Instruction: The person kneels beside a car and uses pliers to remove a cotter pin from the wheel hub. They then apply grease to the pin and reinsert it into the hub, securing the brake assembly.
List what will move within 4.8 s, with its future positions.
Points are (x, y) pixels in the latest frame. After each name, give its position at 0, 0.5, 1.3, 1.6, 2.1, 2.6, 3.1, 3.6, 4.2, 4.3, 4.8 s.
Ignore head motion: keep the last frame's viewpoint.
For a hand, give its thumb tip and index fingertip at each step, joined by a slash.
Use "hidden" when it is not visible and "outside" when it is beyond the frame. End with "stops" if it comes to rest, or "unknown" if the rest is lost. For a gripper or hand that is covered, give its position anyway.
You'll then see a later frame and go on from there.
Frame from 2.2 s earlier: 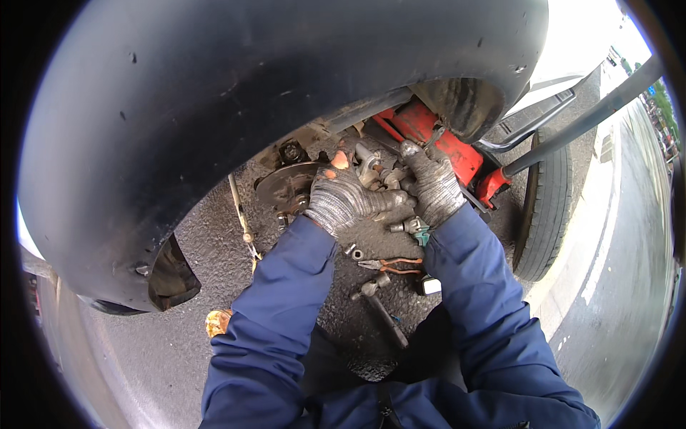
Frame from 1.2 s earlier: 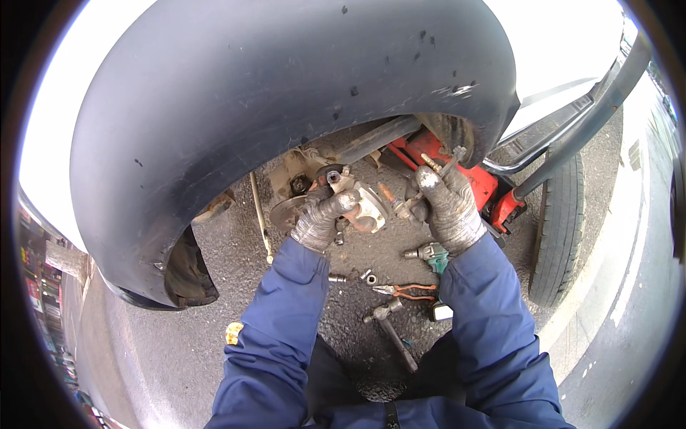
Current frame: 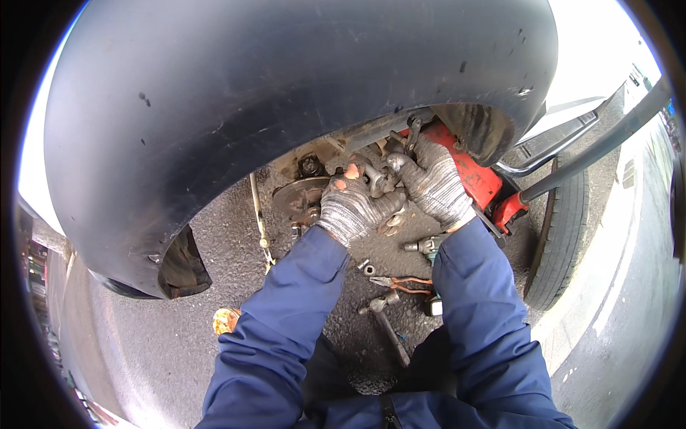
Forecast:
silver brake caliper: (379, 184) (385, 188) (388, 192) (388, 193) (392, 177) (391, 179) (401, 176) (402, 199) (405, 183) stops
caliper bracket with slide pins: (407, 148) (413, 152) (429, 172) (426, 174) (464, 188) (393, 218) (392, 214) (419, 232) (408, 224) stops
left hand: (396, 198)/(373, 173) (397, 209)/(377, 180) (407, 223)/(379, 165) (402, 224)/(380, 171) (379, 152)/(369, 151) (374, 152)/(374, 156) (378, 153)/(380, 156) (399, 176)/(397, 174) (388, 165)/(399, 166) stops
right hand: (395, 163)/(395, 145) (399, 154)/(403, 140) (415, 163)/(414, 165) (412, 174)/(415, 152) (457, 180)/(444, 176) (393, 224)/(396, 204) (393, 221)/(401, 210) (411, 229)/(404, 217) (404, 216)/(411, 208) (402, 217)/(411, 210) (400, 221)/(407, 211)

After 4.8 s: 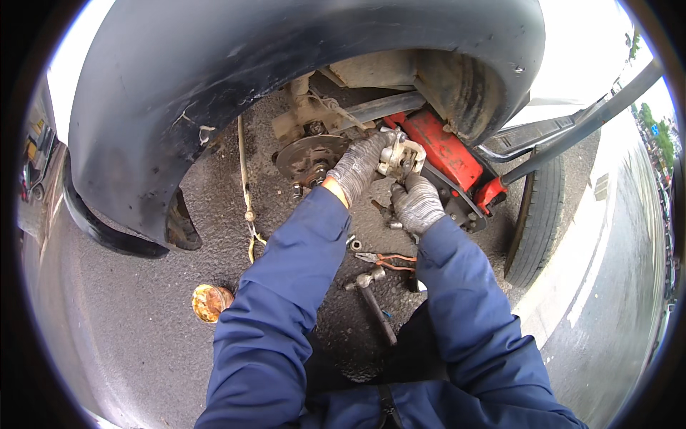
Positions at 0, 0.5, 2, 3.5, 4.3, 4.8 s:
silver brake caliper: (401, 154) (401, 151) (398, 149) (404, 138) stops
caliper bracket with slide pins: (400, 193) (416, 173) (421, 173) (406, 170) (399, 169) (405, 168)
left hand: (388, 133)/(398, 137) (382, 129)/(394, 132) (377, 118)/(388, 122) (382, 120)/(380, 118) (390, 120)/(385, 120) (375, 114)/(384, 118)
right hand: (396, 189)/(402, 181) (417, 175)/(420, 160) (423, 179)/(425, 159) (403, 171)/(413, 161) (397, 170)/(406, 160) (398, 183)/(416, 174)

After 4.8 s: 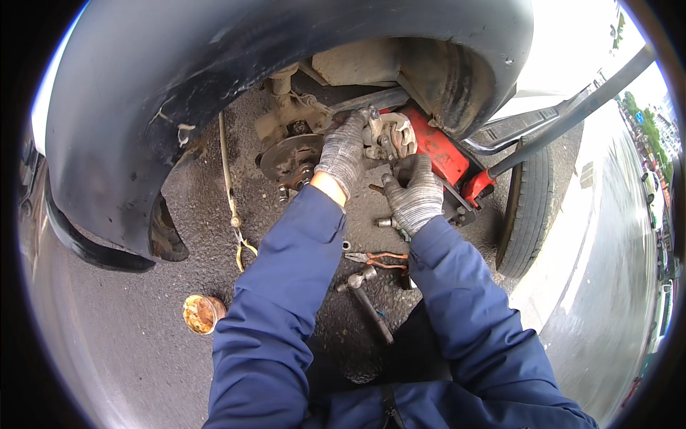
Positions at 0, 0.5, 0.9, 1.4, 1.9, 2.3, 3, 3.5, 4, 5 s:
silver brake caliper: (390, 135) (387, 134) (386, 134) (388, 134) (389, 132) (391, 130) (383, 123) (385, 134) (388, 141) (388, 146)
caliper bracket with slide pins: (392, 165) (389, 164) (388, 164) (390, 162) (393, 157) (397, 156) (415, 174) (397, 190) (390, 179) (376, 172)
left hand: (360, 111)/(369, 115) (353, 110)/(369, 113) (351, 107)/(368, 113) (357, 103)/(372, 111) (357, 107)/(371, 111) (356, 107)/(366, 108) (349, 104)/(363, 102) (349, 111)/(359, 112) (360, 132)/(355, 125) (360, 137)/(360, 130)
right hand: (386, 180)/(404, 170) (385, 175)/(394, 171) (384, 176)/(393, 174) (386, 175)/(395, 172) (393, 172)/(401, 165) (397, 172)/(401, 169) (406, 180)/(406, 181) (403, 181)/(396, 188) (398, 175)/(389, 180) (387, 175)/(374, 178)

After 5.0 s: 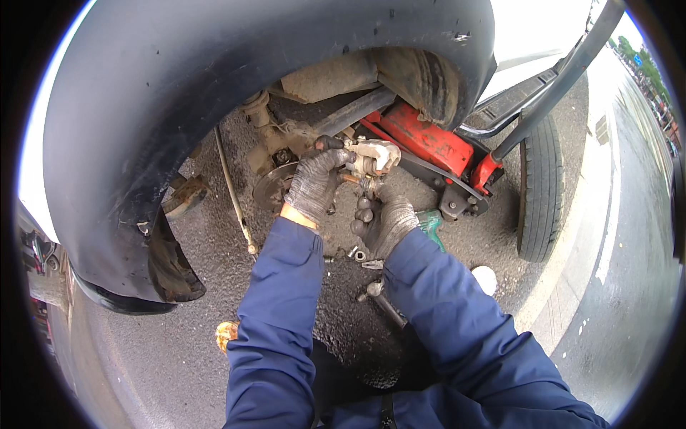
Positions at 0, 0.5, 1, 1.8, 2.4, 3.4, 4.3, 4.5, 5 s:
silver brake caliper: (371, 157) (373, 150) (358, 149) (346, 153) (341, 156) (355, 144) (356, 151) (352, 153) (347, 158)
caliper bracket with slide pins: (367, 183) (363, 169) (338, 165) (321, 172) (318, 175) (327, 151) (326, 157) (324, 159) (320, 169)
left hand: (340, 154)/(340, 146) (331, 134)/(346, 135) (292, 133)/(316, 126) (323, 173)/(321, 178) (321, 175)/(314, 175) (347, 169)/(337, 165) (331, 163)/(325, 162) (322, 158)/(322, 162) (319, 163)/(318, 166)
right hand: (378, 185)/(365, 191) (371, 166)/(359, 199) (362, 151)/(366, 130) (337, 166)/(348, 144) (332, 170)/(352, 147) (356, 136)/(355, 137) (355, 144)/(356, 137) (353, 151)/(352, 142) (343, 166)/(346, 144)

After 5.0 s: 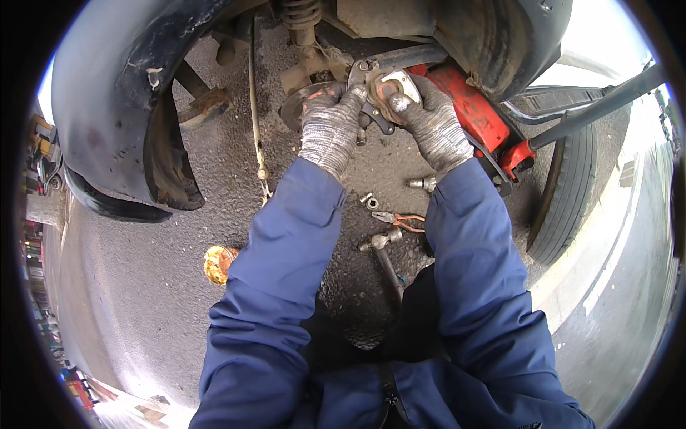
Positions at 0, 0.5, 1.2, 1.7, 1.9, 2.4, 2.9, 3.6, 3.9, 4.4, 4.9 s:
silver brake caliper: (393, 91) (396, 93) (399, 102) (384, 121) (363, 105) (348, 103) (350, 110) hidden hidden hidden hidden
caliper bracket with slide pins: (361, 97) (391, 114) (215, 249) (202, 293) (210, 291) (210, 285) (201, 290) (212, 300) (214, 299) (214, 299) (207, 288)
left hand: (361, 90)/(359, 93) (389, 88)/(392, 92) (217, 251)/(216, 249) (206, 296)/(204, 294) (205, 295)/(204, 289) (203, 290)/(201, 283) (203, 296)/(202, 291) (209, 305)/(208, 303) (211, 304)/(211, 302) (212, 303)/(212, 300) (207, 294)/(207, 286)
right hand: (389, 96)/(394, 79) (386, 98)/(392, 85) (418, 104)/(404, 86) (397, 126)/(386, 106) (372, 98)/(368, 82) (319, 102)/(353, 87) (345, 125)/(359, 113) (241, 264)/(245, 262) (243, 267)/(247, 264) (235, 263)/(236, 259) (228, 270)/(230, 268)

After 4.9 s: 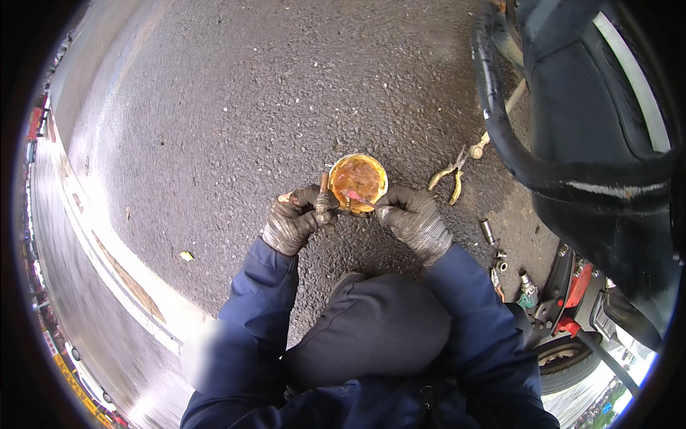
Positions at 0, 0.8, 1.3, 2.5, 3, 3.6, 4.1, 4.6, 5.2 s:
caliper bracket with slide pins: (331, 208) (343, 211) (353, 212) (349, 219) (357, 215) (303, 218) (310, 216) (333, 207) (364, 221)
small pink grease brush: (364, 202) (377, 199) (384, 205) (383, 207) (388, 199) hidden hidden (379, 185) (376, 193)
left hand: (327, 218)/(329, 202) (337, 223)/(344, 207) (349, 224)/(350, 210) (329, 223)/(335, 203) (334, 218)/(341, 200) (291, 220)/(285, 205) (300, 222)/(297, 211) (324, 216)/(321, 210) (349, 223)/(347, 208)
right hand: (380, 214)/(378, 210) (394, 216)/(390, 216) (403, 221)/(401, 216) (401, 219)/(396, 210) (403, 218)/(399, 209) (356, 185)/(356, 181) (359, 186)/(361, 187) (393, 196)/(394, 191) (391, 211)/(384, 206)

